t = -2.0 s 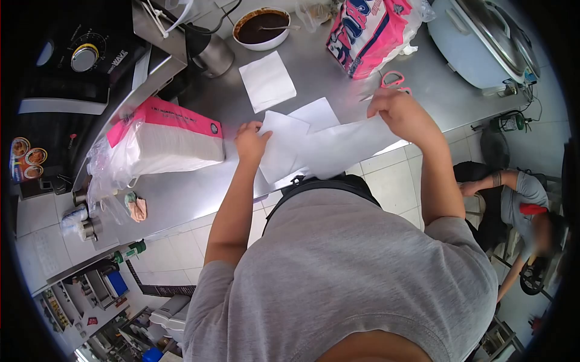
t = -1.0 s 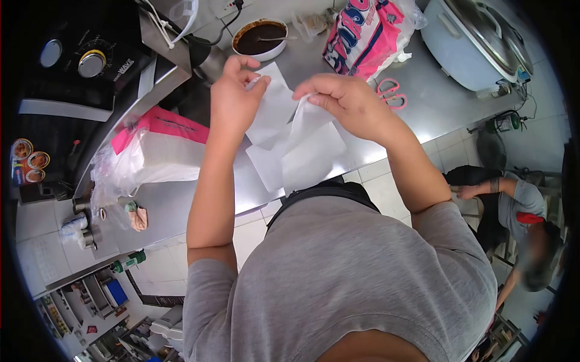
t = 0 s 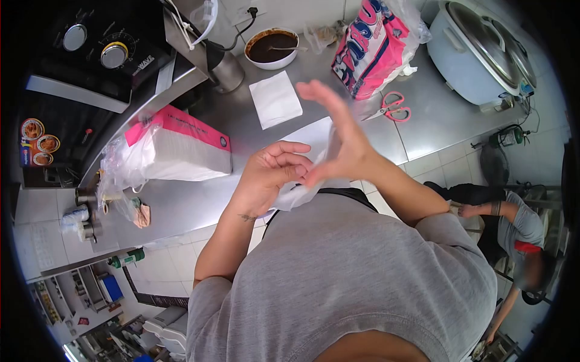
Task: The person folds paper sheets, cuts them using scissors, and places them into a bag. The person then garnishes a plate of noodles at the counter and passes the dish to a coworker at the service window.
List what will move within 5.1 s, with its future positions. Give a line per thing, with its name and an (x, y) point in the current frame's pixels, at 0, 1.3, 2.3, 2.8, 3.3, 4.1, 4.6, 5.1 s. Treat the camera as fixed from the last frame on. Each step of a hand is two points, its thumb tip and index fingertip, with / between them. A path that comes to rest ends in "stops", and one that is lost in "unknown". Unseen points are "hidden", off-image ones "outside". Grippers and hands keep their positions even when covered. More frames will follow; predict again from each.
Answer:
stack of unfolded white napkins: (310, 140) (310, 140) (310, 140) (310, 140) (310, 140) (310, 140) (298, 147) (299, 146)
white paper napkin: (313, 176) (289, 156) (287, 152) (258, 153) (273, 146) (299, 151) (292, 145) (296, 143)
left hand: (301, 173)/(308, 149) (269, 127)/(274, 121) (278, 132)/(281, 125) (201, 151)/(206, 138) (198, 155)/(194, 143) (253, 152)/(251, 146) (293, 174)/(288, 157) (280, 182)/(283, 177)
right hand: (305, 180)/(312, 86) (297, 136)/(296, 128) (289, 138)/(293, 124) (307, 155)/(302, 141) (326, 133)/(324, 123) (325, 128)/(327, 122) (318, 127)/(319, 118) (330, 130)/(330, 121)

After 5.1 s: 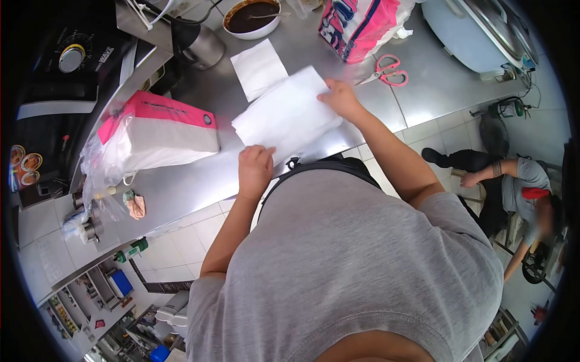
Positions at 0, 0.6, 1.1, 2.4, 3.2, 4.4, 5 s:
white paper napkin: (284, 113) (287, 122) (299, 116) (299, 116) (299, 116) hidden hidden
white paper napkin: hidden hidden (259, 69) (247, 87) (270, 134) (258, 117) (287, 122)
white paper napkin: hidden hidden hidden (240, 62) (332, 88) (324, 60) (324, 60)
left hand: (269, 157)/(273, 150) (274, 164)/(275, 159) (280, 139)/(264, 119) (255, 92)/(245, 84) (257, 154)/(251, 156) (261, 112)/(257, 96) (230, 118)/(231, 122)
right hand: (320, 97)/(320, 87) (320, 103)/(321, 87) (277, 130)/(268, 112) (251, 52)/(252, 55) (355, 79)/(355, 70) (286, 112)/(275, 111) (331, 94)/(329, 85)

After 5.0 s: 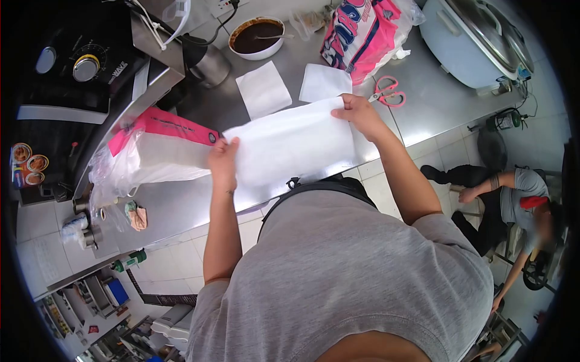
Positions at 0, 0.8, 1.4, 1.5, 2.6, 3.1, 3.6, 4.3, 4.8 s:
white paper napkin: (290, 145) (304, 136) stops
white paper napkin: (325, 83) (326, 86) (272, 132) (285, 133) (284, 152) (301, 144) (283, 148) (282, 154) (264, 127)
left hand: (235, 139)/(236, 142) (251, 143)/(237, 136) (240, 116)/(285, 104) (253, 119)/(286, 106) (251, 130)/(291, 128) (264, 147)/(264, 141) (262, 155)/(266, 154) (278, 177)/(263, 156) (278, 144)/(233, 102)
right hand: (332, 117)/(330, 108) (347, 91)/(356, 87) (292, 141)/(294, 134) (283, 132)/(287, 132) (286, 135)/(284, 140) (318, 102)/(314, 107) (307, 173)/(305, 137) (300, 163)/(301, 155) (294, 138)/(294, 132)

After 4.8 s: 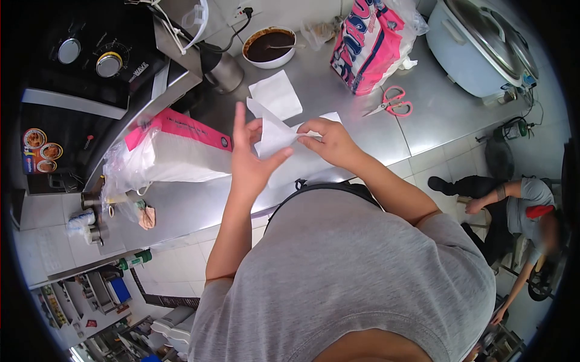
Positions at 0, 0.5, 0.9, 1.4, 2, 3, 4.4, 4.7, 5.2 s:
white paper napkin: (275, 131) (301, 161) (306, 152) stops
white paper napkin: hidden hidden hidden (275, 98) (275, 98) (270, 92) (285, 144) (292, 152) (311, 146)
white paper napkin: hidden hidden hidden hidden hidden (264, 93) (276, 140) (273, 143) (253, 130)
left hand: (287, 148)/(247, 107) (253, 144)/(250, 143) (265, 151)/(260, 146) (261, 148)/(255, 142) (302, 163)/(287, 137) (251, 112)/(261, 104) (267, 140)/(281, 129) (262, 132)/(283, 129) (227, 120)/(227, 120)
right hand: (303, 144)/(304, 138) (341, 146)/(337, 139) (336, 128)/(338, 117) (337, 128)/(340, 114) (293, 132)/(289, 119) (266, 101)/(266, 106) (299, 154)/(297, 147) (297, 136)/(297, 132) (308, 114)/(312, 109)

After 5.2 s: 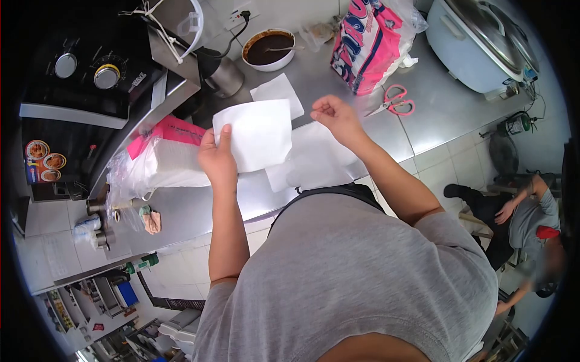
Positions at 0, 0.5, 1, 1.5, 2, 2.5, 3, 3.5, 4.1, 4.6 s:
white paper napkin: (313, 149) (300, 157) (295, 172) (316, 163) (321, 116) (308, 147) (307, 150) (307, 142) stops
white paper napkin: (254, 135) (273, 105) (273, 105) (273, 105) (273, 105) (273, 105) (273, 105) (273, 105) (273, 105) (286, 122)
left hand: (228, 126)/(228, 126) (268, 158)/(273, 140) (259, 140)/(285, 143) (285, 145)/(305, 137) (280, 133)/(299, 126) (263, 153)/(263, 139) (265, 150)/(262, 146) (266, 147)/(256, 138) (295, 148)/(286, 134) (279, 109)/(283, 114)
right hand: (309, 117)/(313, 111) (322, 170)/(309, 144) (344, 167)/(353, 172) (380, 165)/(388, 168) (321, 121)/(310, 91) (342, 132)/(344, 124) (337, 131)/(342, 126) (334, 124)/(340, 109) (318, 142)/(324, 115) (298, 132)/(303, 119)

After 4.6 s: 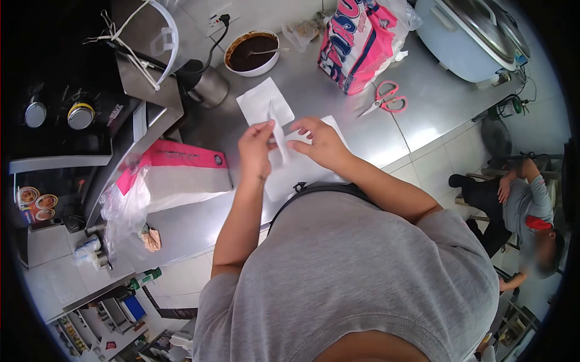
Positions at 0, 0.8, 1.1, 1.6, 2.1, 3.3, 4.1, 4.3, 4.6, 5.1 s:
pink-handled scissors: (382, 100) (382, 100) (382, 100) (382, 100) (382, 100) (382, 100) (387, 124) (388, 136) (387, 176) (357, 196)
stack of unfolded white napkins: (301, 163) (301, 163) (301, 163) (301, 163) (301, 163) (312, 170) (316, 156) (319, 163) (313, 172) (316, 179)
white paper napkin: (277, 134) (296, 170) (303, 155) (299, 158) (300, 158) (312, 170) (317, 156) (319, 163) (313, 172) (317, 180)
left hand: (269, 120)/(273, 125) (266, 148)/(283, 146) (261, 154)/(269, 155) (258, 167)/(258, 169) (262, 173)/(253, 171) (301, 188)/(306, 174) (327, 178)/(324, 154) (325, 175)/(314, 151) (320, 201)/(318, 183) (331, 216)/(324, 202)
right hand: (292, 144)/(296, 130) (315, 173)/(311, 161) (340, 147)/(333, 143) (333, 145)/(338, 136) (343, 145)/(345, 131) (311, 144)/(307, 141) (399, 127)/(395, 117) (400, 148)/(398, 136) (388, 196)/(387, 172) (349, 203)/(355, 194)

